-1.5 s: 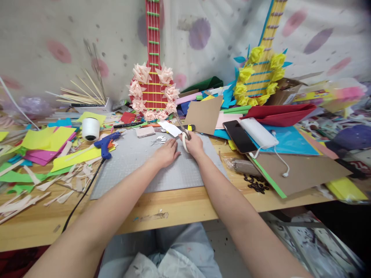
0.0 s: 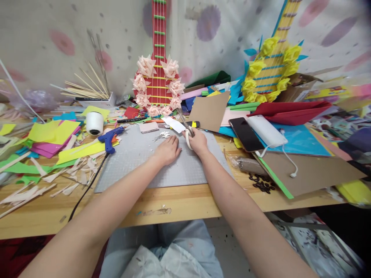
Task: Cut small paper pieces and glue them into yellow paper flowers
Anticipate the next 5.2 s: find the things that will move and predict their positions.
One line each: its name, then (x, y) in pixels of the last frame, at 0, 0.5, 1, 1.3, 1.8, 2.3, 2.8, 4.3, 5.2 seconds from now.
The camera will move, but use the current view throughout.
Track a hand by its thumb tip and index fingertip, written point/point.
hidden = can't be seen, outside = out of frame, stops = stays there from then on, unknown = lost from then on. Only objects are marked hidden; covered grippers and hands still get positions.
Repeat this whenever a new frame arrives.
white-handled scissors: (187, 130) (185, 132) (184, 132) (184, 132) (184, 134) (183, 132) (197, 143) stops
blue hot glue gun: (109, 139) (109, 139) (109, 139) (109, 139) (109, 139) (109, 139) (109, 139) (109, 136) (120, 126)
left hand: (181, 149)/(179, 140) (161, 158)/(166, 153) (159, 139)/(160, 140) (162, 135)/(162, 135) (162, 158)/(156, 145) (166, 158)/(165, 146) (144, 146)/(148, 141) (116, 144)/(98, 140) (125, 135)/(114, 133)
right hand: (184, 132)/(186, 134) (183, 132)/(186, 135) (181, 134)/(185, 137) (181, 133)/(185, 136) (182, 133)/(185, 136) (182, 134)/(185, 136) (201, 146)/(201, 145) (182, 137)/(184, 144) (130, 138)/(129, 143)

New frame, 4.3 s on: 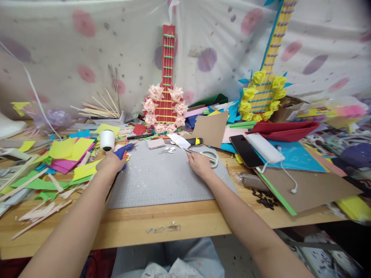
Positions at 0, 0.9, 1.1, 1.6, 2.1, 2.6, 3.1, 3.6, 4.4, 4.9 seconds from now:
blue hot glue gun: (121, 152) (132, 144) (133, 143) (138, 141) (162, 135) (156, 141) (124, 147) (92, 146) (77, 151) (135, 150)
long yellow paper strip with pale backing sheets: (86, 170) (86, 170) (86, 170) (122, 154) (131, 158) (124, 165) stops
left hand: (127, 159)/(111, 156) (137, 152)/(127, 150) (135, 152)/(128, 152) (130, 156)/(126, 150) (137, 155)/(132, 145) (127, 143)/(126, 139) (133, 156)/(131, 163) (102, 157)/(93, 159) (89, 159)/(83, 157) unknown
right hand: (188, 153)/(190, 159) (141, 155)/(140, 159) (131, 151)/(131, 158) (135, 150)/(135, 153) (158, 146)/(160, 147) (153, 153)/(157, 152) (129, 161)/(128, 158) (124, 167)/(126, 161) (141, 167)/(139, 166) (138, 162)/(139, 156)

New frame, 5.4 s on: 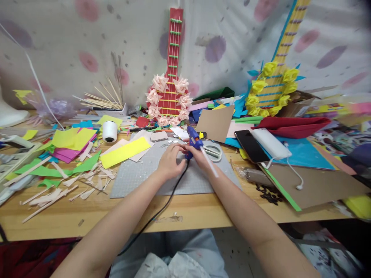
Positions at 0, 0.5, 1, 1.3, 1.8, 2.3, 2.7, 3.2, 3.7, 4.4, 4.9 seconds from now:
blue hot glue gun: (194, 141) (203, 139) (207, 135) (213, 146) stops
small yellow paper sheet: (83, 138) (83, 138) (83, 138) (83, 138) (83, 138) (83, 138) (83, 138) (81, 135) (113, 140) (168, 147) (170, 160)
left hand: (182, 158)/(184, 150) (164, 155)/(168, 151) (161, 154)/(165, 152) (155, 152)/(159, 150) (134, 150)/(129, 146) (133, 146)/(131, 151) (118, 139)/(112, 135) (105, 138)/(99, 136) unknown
right hand: (186, 145)/(184, 140) (201, 146)/(194, 141) (206, 144)/(200, 140) (213, 153)/(207, 148) (208, 151)/(209, 150) (214, 160)/(224, 161) (184, 150)/(186, 159) (179, 154)/(183, 160) (179, 153)/(183, 160) (173, 139)/(173, 139) (173, 153)/(174, 148)

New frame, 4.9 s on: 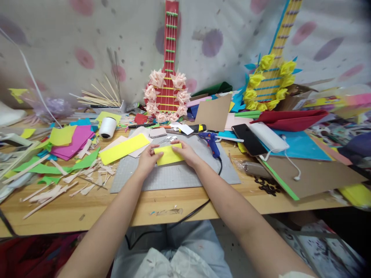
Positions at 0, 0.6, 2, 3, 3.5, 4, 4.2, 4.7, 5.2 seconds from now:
small yellow paper sheet: (169, 154) (167, 152) (161, 151) (165, 155) (165, 150) (170, 148) (170, 148) (168, 152) (167, 147)
left hand: (164, 152)/(159, 145) (159, 149)/(156, 146) (146, 146)/(146, 141) (158, 152)/(156, 147) (162, 149)/(159, 141) (161, 149)/(155, 138) (159, 149)/(154, 137) (161, 149)/(159, 143) (162, 147)/(160, 141)
right hand: (171, 148)/(172, 144) (175, 147)/(177, 145) (179, 152)/(174, 151) (171, 150)/(173, 145) (172, 147)/(174, 143) (176, 149)/(177, 144) (176, 147)/(175, 144) (173, 146)/(175, 144) (172, 147)/(173, 146)

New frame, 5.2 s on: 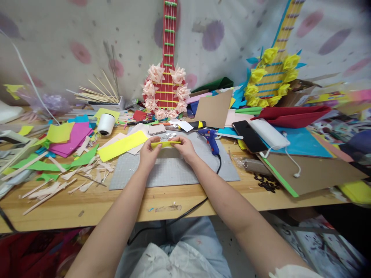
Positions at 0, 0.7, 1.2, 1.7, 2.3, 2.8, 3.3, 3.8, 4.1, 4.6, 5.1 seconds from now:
white-handled scissors: hidden hidden hidden hidden hidden hidden hidden hidden (209, 121) (214, 99) (169, 146)
small yellow paper sheet: (166, 144) (165, 145) (165, 137) (147, 137) (133, 136) (137, 137) (141, 138) (141, 138) (142, 138) (141, 138) (123, 135)
left hand: (161, 144)/(158, 138) (158, 143)/(152, 136) (163, 141)/(161, 139) (147, 139)/(143, 136) (133, 139)/(128, 133) (136, 139)/(132, 135) (139, 139)/(136, 135) (140, 140)/(137, 135) (140, 140)/(138, 136) (140, 139)/(137, 135) (123, 139)/(120, 135)
right hand: (171, 144)/(172, 143) (171, 144)/(173, 138) (171, 140)/(175, 136) (186, 145)/(187, 144) (178, 136)/(176, 137) (179, 128)/(178, 129) (217, 133)/(215, 133) (215, 139)/(213, 136) (216, 118)/(215, 118) (227, 86)/(228, 84) (178, 127)/(177, 129)

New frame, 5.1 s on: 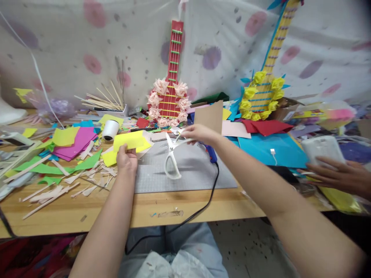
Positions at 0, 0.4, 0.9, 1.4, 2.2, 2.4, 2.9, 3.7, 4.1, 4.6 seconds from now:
white-handled scissors: (172, 152) (165, 163) (166, 162) (173, 154) stops
small yellow paper sheet: (129, 141) (132, 140) (133, 141) (135, 142) (145, 143) (147, 145) stops
left hand: (129, 144)/(126, 141) (130, 143)/(127, 137) (131, 145)/(127, 138) (133, 144)/(128, 138) (143, 145)/(140, 139) (146, 145)/(143, 139) (146, 146)/(143, 140) stops
right hand: (181, 135)/(180, 137) (172, 155)/(173, 150) (173, 169)/(172, 157) (179, 159)/(178, 156) (168, 157)/(170, 160) (169, 158)/(171, 160) (170, 157)/(172, 160) (171, 157)/(174, 161) stops

